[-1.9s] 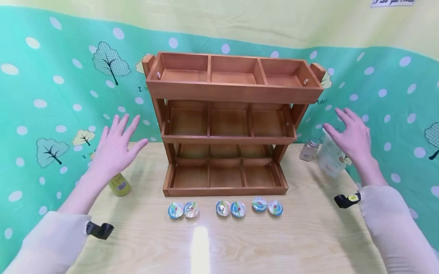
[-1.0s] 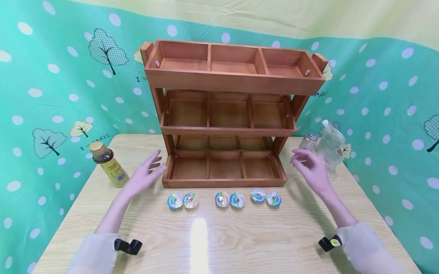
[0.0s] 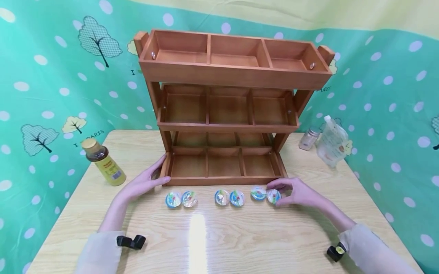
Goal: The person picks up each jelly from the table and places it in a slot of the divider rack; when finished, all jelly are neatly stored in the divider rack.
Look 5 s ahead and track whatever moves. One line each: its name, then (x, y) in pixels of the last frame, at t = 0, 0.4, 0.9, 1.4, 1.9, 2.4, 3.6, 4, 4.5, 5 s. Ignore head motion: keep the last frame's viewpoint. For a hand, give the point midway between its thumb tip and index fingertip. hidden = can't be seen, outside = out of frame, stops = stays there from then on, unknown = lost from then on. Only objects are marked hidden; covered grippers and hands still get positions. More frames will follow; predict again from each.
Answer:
blue-lidded jelly cup: (274, 196) (274, 197) (281, 190) (245, 167) (200, 154) (182, 156) (181, 160) stops
right hand: (269, 197) (270, 198) (277, 192) (240, 170) (194, 156) (176, 157) (195, 153) (221, 156) (248, 185) (253, 193)

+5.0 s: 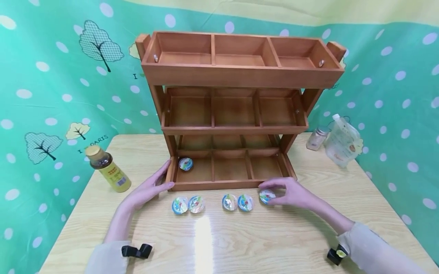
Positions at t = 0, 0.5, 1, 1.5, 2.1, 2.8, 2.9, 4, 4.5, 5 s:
blue-lidded jelly cup: (267, 196) (267, 197) (268, 182) (235, 165) (206, 161) (200, 173) stops
right hand: (261, 197) (263, 200) (263, 186) (230, 167) (201, 163) (194, 175) (194, 175) (201, 159) (233, 176) (239, 200)

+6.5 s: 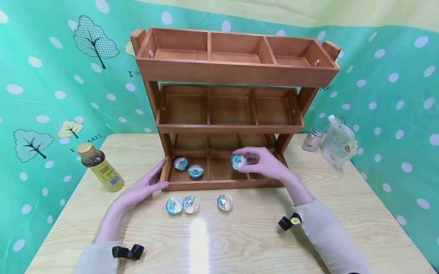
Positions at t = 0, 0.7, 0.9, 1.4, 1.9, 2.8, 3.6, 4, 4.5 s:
blue-lidded jelly cup: (239, 161) (219, 159) (217, 165) (217, 170) stops
blue-lidded jelly cup: (225, 202) (225, 202) (225, 202) (225, 202) (225, 202) (225, 202) (225, 202) (225, 204) (231, 178)
right hand: (234, 164) (213, 161) (212, 166) (212, 172) (211, 172) (219, 185) (220, 210) (220, 210) (226, 182)

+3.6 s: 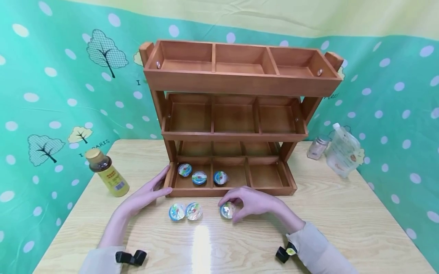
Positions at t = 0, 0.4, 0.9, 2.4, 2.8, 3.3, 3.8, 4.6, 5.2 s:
blue-lidded jelly cup: (228, 210) (228, 211) (234, 184) (236, 166) (235, 167) stops
right hand: (222, 217) (222, 217) (229, 188) (230, 168) (230, 167) (231, 169) (228, 162) (186, 203) (184, 216)

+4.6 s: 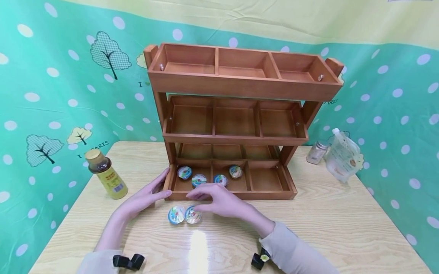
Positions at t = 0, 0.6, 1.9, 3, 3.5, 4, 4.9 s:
blue-lidded jelly cup: (193, 215) (193, 215) (238, 176) (257, 170) stops
right hand: (187, 205) (184, 219) (232, 178) (252, 171) (252, 171) (245, 166) (164, 210)

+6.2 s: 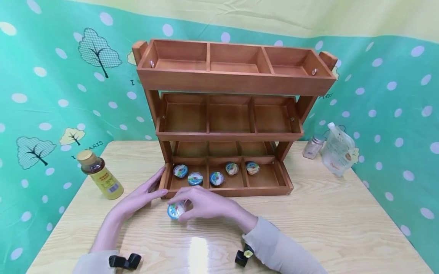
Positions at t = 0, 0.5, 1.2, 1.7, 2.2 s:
blue-lidded jelly cup: (176, 211) (222, 188) (268, 169) (270, 171) (267, 176)
right hand: (168, 215) (215, 192) (261, 172) (265, 173) (262, 175)

